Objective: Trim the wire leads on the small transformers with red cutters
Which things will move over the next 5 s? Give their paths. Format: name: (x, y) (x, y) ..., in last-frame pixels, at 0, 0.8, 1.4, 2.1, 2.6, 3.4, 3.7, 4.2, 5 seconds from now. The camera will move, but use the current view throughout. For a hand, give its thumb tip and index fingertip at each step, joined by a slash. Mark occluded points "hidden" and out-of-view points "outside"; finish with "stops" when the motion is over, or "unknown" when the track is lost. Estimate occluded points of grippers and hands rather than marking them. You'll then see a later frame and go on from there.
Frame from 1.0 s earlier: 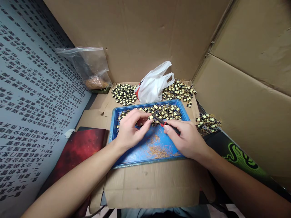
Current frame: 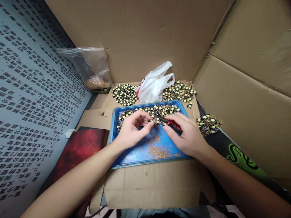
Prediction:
red and black cutters: (168, 122) (177, 124) (181, 126) (177, 129) (176, 128) (176, 132) (175, 136) (171, 135) (177, 130)
small yellow and black transformer: (152, 122) (155, 124) (158, 127) (158, 127) (156, 128) (159, 133) stops
left hand: (155, 125)/(151, 122) (157, 127)/(160, 121) (161, 131)/(164, 125) (162, 132)/(163, 125) (159, 133)/(159, 123) (161, 139)/(162, 127) (159, 135)/(159, 125) (158, 132)/(159, 128) (158, 135)/(156, 130)
right hand: (165, 127)/(163, 120) (165, 127)/(160, 116) (165, 127)/(165, 126) (164, 129)/(166, 131) (161, 132)/(162, 127) (162, 134)/(161, 133) (165, 134)/(163, 137) (163, 135)/(159, 134) (166, 130)/(167, 135)

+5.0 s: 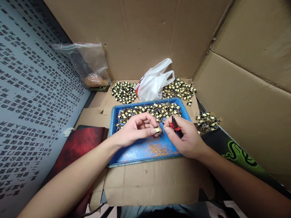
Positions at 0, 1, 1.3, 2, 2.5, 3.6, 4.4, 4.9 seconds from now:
red and black cutters: (176, 127) (171, 122) (169, 125) stops
small yellow and black transformer: (158, 130) (155, 122) (153, 120) (152, 121) (154, 122) (153, 122) (155, 125) (152, 121)
left hand: (158, 133)/(155, 127) (156, 124)/(156, 120) (153, 121)/(154, 119) (153, 121)/(155, 120) (153, 122)/(154, 122) (153, 122)/(155, 120) (154, 124)/(154, 123) (152, 119)/(150, 118)
right hand: (166, 127)/(167, 132) (166, 126)/(164, 122) (162, 128)/(160, 122) (162, 128)/(157, 119) (164, 128)/(160, 118) (165, 127)/(161, 118) (165, 127)/(161, 116) (165, 130)/(160, 119)

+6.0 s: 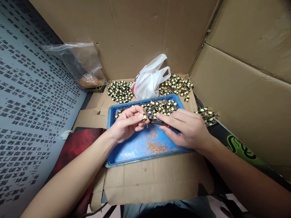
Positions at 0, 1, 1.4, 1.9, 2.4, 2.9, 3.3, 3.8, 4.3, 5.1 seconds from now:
red and black cutters: (165, 124) (172, 117) (172, 116) (168, 119) (164, 123) (173, 113) (168, 119) (167, 119) (168, 120) (168, 121)
small yellow and black transformer: (145, 117) (154, 124) (154, 124) (154, 123) (155, 129) (154, 127) (155, 125) (157, 128) stops
left hand: (144, 117)/(143, 116) (157, 130)/(155, 123) (155, 130)/(154, 123) (156, 129)/(155, 123) (157, 131)/(153, 138) (154, 129)/(154, 139) (156, 127)/(156, 139) (158, 131)/(157, 139) (159, 132)/(156, 141) (158, 133)/(154, 143)
right hand: (162, 128)/(157, 117) (160, 122)/(165, 126) (161, 121)/(159, 116) (159, 123)/(162, 127) (156, 127)/(162, 132) (162, 115)/(167, 119) (158, 124)/(156, 121) (158, 123)/(162, 128) stops

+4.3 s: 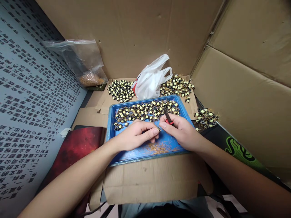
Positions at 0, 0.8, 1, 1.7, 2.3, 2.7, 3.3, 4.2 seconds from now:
red and black cutters: (169, 120) (169, 122) (169, 122) (168, 128) (166, 134) (166, 134) (168, 133) (170, 126)
small yellow and black transformer: (158, 129) (158, 130) (158, 130) (156, 133) stops
left hand: (160, 132)/(157, 141) (160, 133)/(154, 143) (161, 134)/(154, 142) (157, 138)/(149, 141) (154, 139)/(149, 142) (154, 140)/(149, 142) (155, 140)/(148, 143) (158, 137)/(144, 143)
right hand: (159, 123)/(163, 130) (160, 124)/(162, 129) (159, 124)/(159, 129) (160, 133)/(157, 130) (160, 135)/(157, 136) (160, 136)/(156, 137) (160, 133)/(160, 136) (159, 134)/(158, 135)

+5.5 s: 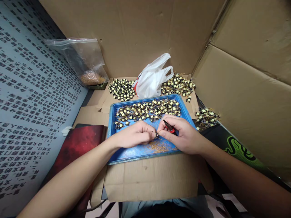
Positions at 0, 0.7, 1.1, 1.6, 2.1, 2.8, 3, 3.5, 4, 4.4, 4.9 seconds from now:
red and black cutters: (170, 128) (168, 122) (168, 122) (168, 123) (168, 124) (172, 120) (172, 119) (170, 121) (173, 128) (171, 131) (169, 123)
small yellow and black transformer: (156, 134) (157, 129) (157, 129) (157, 129) (158, 130) (157, 123) (157, 124) (156, 124) (157, 127) stops
left hand: (154, 139)/(144, 142) (159, 130)/(149, 139) (159, 131)/(154, 141) (159, 130)/(149, 139) (159, 131)/(148, 139) (158, 123)/(158, 134) (159, 125)/(158, 136) (158, 124)/(149, 134) (158, 127)/(148, 136) (159, 133)/(149, 138) (160, 128)/(147, 137)
right hand: (158, 131)/(163, 136) (157, 130)/(161, 131) (157, 131)/(161, 131) (157, 132)/(161, 132) (157, 131)/(161, 133) (157, 127)/(160, 127) (158, 125)/(162, 129) (157, 126)/(163, 129) (164, 127)/(161, 127) (165, 131)/(159, 131) (156, 130)/(159, 131)

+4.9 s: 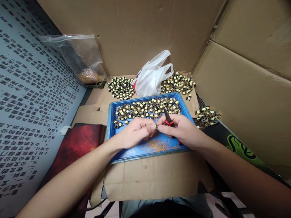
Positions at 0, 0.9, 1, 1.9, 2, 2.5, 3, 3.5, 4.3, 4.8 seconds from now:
red and black cutters: (169, 122) (171, 123) (171, 123) (170, 124) (170, 124) (172, 128) (176, 122) (178, 119) (178, 121) (177, 127)
small yellow and black transformer: (156, 128) (157, 129) (157, 129) (157, 134) (156, 134) (156, 137) (157, 128) (158, 121) (159, 122) (159, 124)
left hand: (160, 127)/(147, 136) (159, 130)/(147, 137) (159, 130)/(147, 137) (154, 138)/(144, 140) (154, 137)/(143, 140) (154, 140)/(142, 142) (155, 130)/(158, 132) (161, 127)/(158, 121) (161, 128)/(155, 124) (161, 132)/(157, 129)
right hand: (155, 129)/(159, 130) (157, 133)/(162, 132) (156, 132)/(161, 133) (157, 133)/(160, 135) (158, 133)/(157, 132) (157, 138)/(151, 132) (160, 126)/(161, 128) (162, 120)/(162, 121) (162, 121)/(162, 123) (163, 125)/(163, 126)

